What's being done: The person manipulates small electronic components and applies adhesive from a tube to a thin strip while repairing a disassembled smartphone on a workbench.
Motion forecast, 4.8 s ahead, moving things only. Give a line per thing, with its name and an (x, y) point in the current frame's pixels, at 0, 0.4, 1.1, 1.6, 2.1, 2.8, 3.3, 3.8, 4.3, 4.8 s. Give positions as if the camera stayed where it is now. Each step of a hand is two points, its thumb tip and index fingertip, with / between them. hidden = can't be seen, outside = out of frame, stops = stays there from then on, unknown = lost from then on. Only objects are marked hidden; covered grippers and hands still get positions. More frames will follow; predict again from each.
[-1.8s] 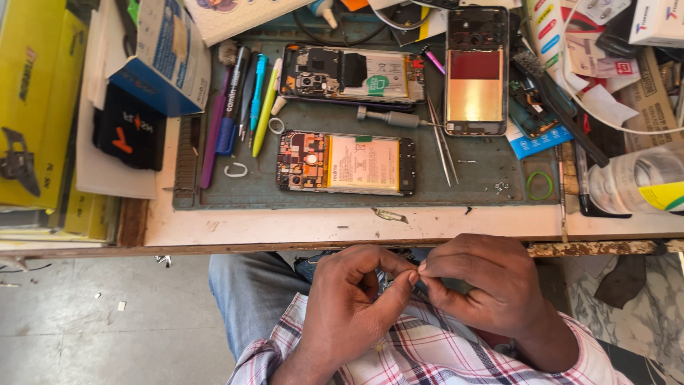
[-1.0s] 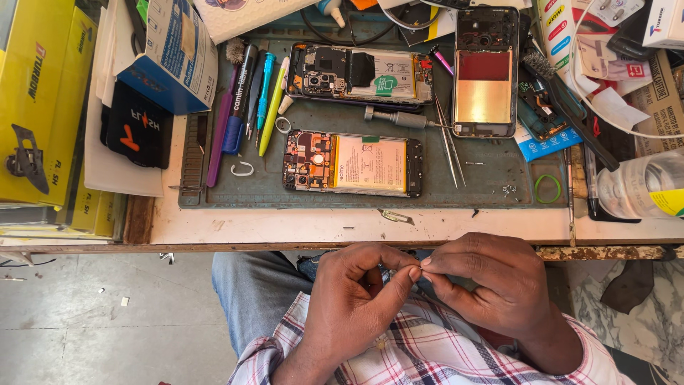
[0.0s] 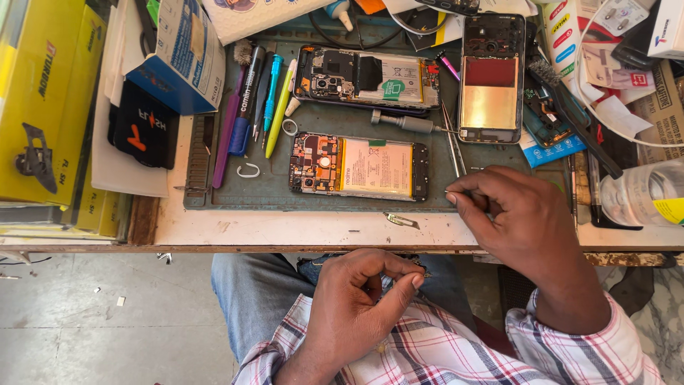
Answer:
blue and white glue tube: (337, 7) (337, 7) (337, 7) (337, 7) (337, 7) hidden hidden hidden (626, 303) (456, 340)
small white glue cap: (346, 22) (346, 22) (346, 22) (346, 22) (346, 22) hidden hidden hidden hidden (386, 343)
small dark strip piece: (426, 275) (423, 271) (418, 273) (265, 180) hidden hidden hidden hidden hidden hidden
white Niptom box with face picture: (252, 15) (252, 15) (252, 15) (252, 15) (252, 15) hidden hidden hidden (232, 8) (232, 8)
left hand: (417, 279)/(415, 274) (411, 278)/(411, 273) (404, 281)/(404, 276) (257, 188)/(250, 181) (295, 45)/(286, 44) outside unknown
right hand: (457, 199)/(457, 188) (466, 196)/(462, 182) (467, 196)/(469, 184) (473, 190)/(481, 182) (470, 195)/(477, 190) (474, 197)/(481, 191) (471, 195)/(477, 191) (475, 196)/(482, 193) (640, 289)/(528, 219) (486, 335)/(454, 323)

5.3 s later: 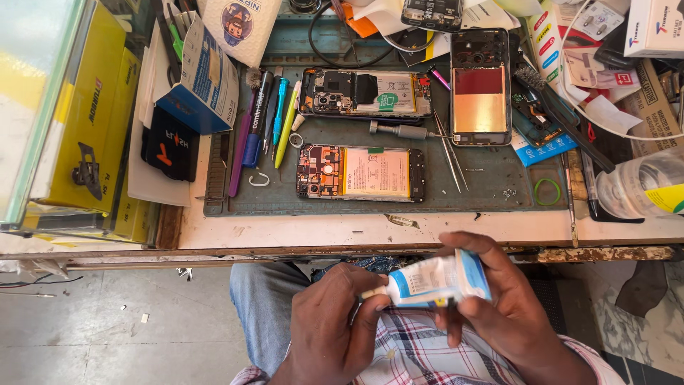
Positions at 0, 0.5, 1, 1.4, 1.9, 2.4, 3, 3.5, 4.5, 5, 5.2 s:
blue and white glue tube: (438, 280) (446, 279) (474, 243) (428, 223) (406, 223) (405, 223) (407, 223) (409, 223) (407, 225) (418, 226) (448, 218)
small white glue cap: (373, 293) (387, 292) (306, 277) hidden hidden hidden hidden hidden hidden hidden hidden
left hand: (384, 296)/(376, 288) (378, 284)/(358, 309) (306, 278)/(317, 278) (333, 259)/(324, 252) (342, 241)/(338, 236) (345, 241)/(340, 237) stops
right hand: (475, 305)/(441, 245) (459, 286)/(445, 267) (484, 247)/(478, 234) (432, 232)/(432, 212) (414, 230)/(415, 216) (415, 231)/(415, 218) (415, 232)/(415, 217) (416, 229)/(417, 217) (414, 231)/(415, 217) (429, 232)/(429, 221) (460, 221)/(461, 213)

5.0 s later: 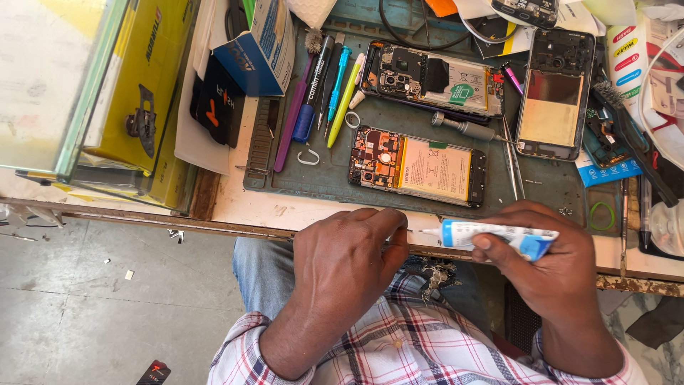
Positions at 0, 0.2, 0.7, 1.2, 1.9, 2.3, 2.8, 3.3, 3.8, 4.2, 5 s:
blue and white glue tube: (495, 237) (536, 235) (674, 230) (580, 288) (497, 236) (508, 253) (475, 284) (475, 287) (479, 286) (491, 293) (459, 288)
small white glue cap: hidden hidden hidden (384, 286) hidden hidden (385, 273) (391, 274) (399, 276) (444, 300) (388, 291)
left hand: (402, 235)/(393, 231) (400, 235)/(393, 230) (371, 240)/(384, 215) (427, 309)/(433, 244) (362, 244)/(356, 215) (352, 268)/(384, 240) (371, 254)/(388, 221) (376, 258)/(387, 219) (386, 262)/(393, 221) (441, 293)/(446, 231) (386, 292)/(382, 280)
right hand: (482, 241)/(484, 230) (523, 237)/(525, 228) (673, 251)/(666, 238) (592, 316)/(590, 286) (487, 243)/(493, 227) (506, 266)/(504, 244) (468, 299)/(474, 277) (465, 300)/(473, 278) (471, 299)/(479, 277) (482, 306)/(491, 281) (472, 318)/(493, 269)

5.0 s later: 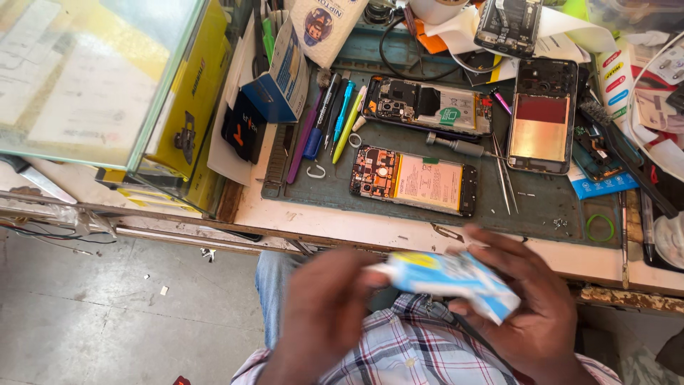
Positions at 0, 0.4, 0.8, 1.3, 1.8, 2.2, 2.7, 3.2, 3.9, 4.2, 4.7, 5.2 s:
blue and white glue tube: (449, 278) (264, 150) (280, 157) stops
small white glue cap: (376, 271) (240, 184) (256, 196) stops
thin metal button strip: (403, 237) (403, 237) (403, 237) (403, 237) (402, 237) (403, 239) (402, 243) (405, 237) (409, 233) (415, 235) (428, 249) (431, 247)
left hand: (375, 272)/(372, 264) (242, 179)/(236, 172) (261, 193)/(238, 175) (383, 255)/(388, 227) (385, 259)/(392, 227) (387, 261)/(396, 226) (388, 258)/(397, 224) (390, 258)/(394, 226) (392, 258)/(396, 225) (397, 250)/(394, 222) (414, 252)/(414, 241) (418, 251)/(417, 244)
right hand: (460, 304)/(476, 257) (495, 267)/(501, 249) (471, 251)/(473, 238) (423, 244)/(418, 233) (421, 250)/(414, 235) (418, 257)/(413, 243) (414, 261)/(405, 246) (415, 258)/(410, 242) (415, 243)/(417, 232) (422, 240)/(427, 233) (438, 252)/(444, 241) (465, 243)/(470, 232)

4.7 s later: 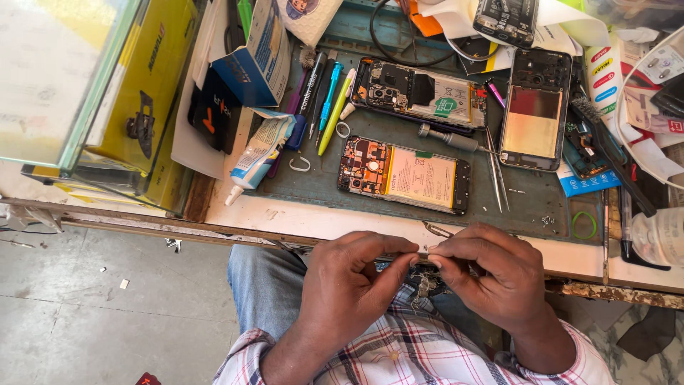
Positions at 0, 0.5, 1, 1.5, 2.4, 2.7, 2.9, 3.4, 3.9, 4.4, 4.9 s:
thin metal button strip: (423, 255) (428, 252) (423, 252) (426, 247) (427, 247) (427, 247) (428, 247) (454, 273) (459, 283) stops
tiny pale component: (484, 207) (484, 207) (484, 207) hidden hidden hidden hidden hidden (459, 255) stops
left hand: (411, 260)/(410, 248) (414, 258)/(413, 251) (414, 256)/(412, 250) (415, 254)/(412, 249) (415, 253)/(412, 250) (416, 254)/(413, 249) (415, 253)/(413, 250) (437, 274)/(440, 263) (446, 288)/(447, 278) stops
right hand: (434, 259)/(441, 247) (461, 249)/(468, 238) (510, 215)/(511, 205) (498, 213)/(490, 201) (494, 216)/(497, 201) (495, 220)/(500, 202) (495, 220)/(502, 205) (471, 259)/(482, 251) (461, 264)/(473, 254) (461, 257)/(470, 251) (465, 265)/(470, 252)

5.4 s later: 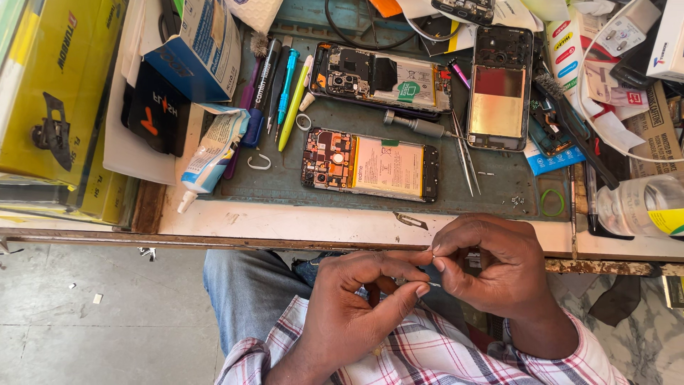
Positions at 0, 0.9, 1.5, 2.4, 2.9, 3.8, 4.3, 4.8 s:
thin metal button strip: (434, 284) (435, 285) (426, 274) (424, 277) (422, 277) (421, 278) (418, 279) (424, 284)
tiny pale component: (432, 250) (434, 253) (429, 273) (425, 276) (423, 276) (422, 277) (419, 278) (425, 283)
left hand: (420, 291)/(420, 281) (421, 291)/(421, 280) (414, 282)/(411, 268) (412, 286)/(412, 273) (413, 283)/(414, 276) (413, 287)/(413, 280) stops
right hand: (438, 263)/(442, 250) (441, 263)/(448, 255) (432, 285)/(442, 268) (425, 288)/(436, 272) (426, 290)/(435, 273) stops

